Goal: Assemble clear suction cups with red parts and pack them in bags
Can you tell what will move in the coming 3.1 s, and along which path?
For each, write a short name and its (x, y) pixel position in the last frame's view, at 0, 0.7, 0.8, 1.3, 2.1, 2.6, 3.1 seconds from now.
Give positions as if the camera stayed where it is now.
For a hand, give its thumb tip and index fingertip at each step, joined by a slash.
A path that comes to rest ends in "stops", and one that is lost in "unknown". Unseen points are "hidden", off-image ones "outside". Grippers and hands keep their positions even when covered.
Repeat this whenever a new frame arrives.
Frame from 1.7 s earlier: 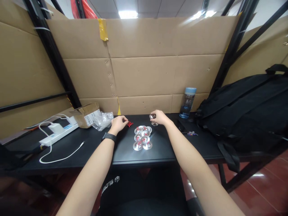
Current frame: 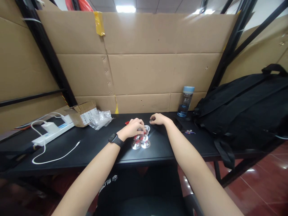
clear suction cup: (141, 129) (142, 117) (140, 116) (138, 117) (138, 117) (153, 119) (152, 122)
small red plastic part: (141, 129) (139, 117) (138, 116) (136, 117) (135, 116) (130, 123) hidden
left hand: (145, 133)/(146, 133) (137, 116)/(137, 117) (136, 115)/(137, 116) (133, 114)/(135, 116) (133, 113)/(136, 116) (129, 121)/(128, 121) (137, 128)/(137, 126)
right hand: (151, 124)/(150, 120) (140, 124)/(135, 114) (136, 122)/(134, 113) (135, 122)/(133, 112) (134, 121)/(133, 114) (151, 123)/(150, 118) (152, 125)/(150, 119)

